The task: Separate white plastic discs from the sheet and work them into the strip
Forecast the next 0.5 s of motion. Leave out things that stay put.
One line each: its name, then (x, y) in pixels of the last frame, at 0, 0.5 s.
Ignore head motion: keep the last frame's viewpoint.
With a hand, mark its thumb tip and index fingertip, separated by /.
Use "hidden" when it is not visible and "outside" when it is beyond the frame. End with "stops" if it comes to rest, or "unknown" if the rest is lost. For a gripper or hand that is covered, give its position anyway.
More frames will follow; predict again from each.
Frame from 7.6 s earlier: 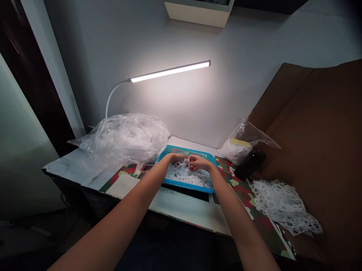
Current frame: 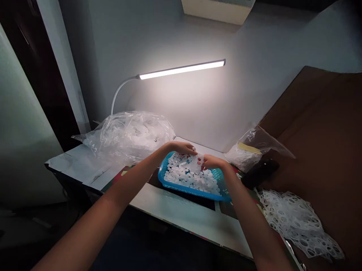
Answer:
white perforated plastic sheet: (191, 163) (192, 150)
left hand: (197, 157)/(195, 157) (200, 142)/(194, 147)
right hand: (194, 164)/(193, 165) (204, 152)/(202, 152)

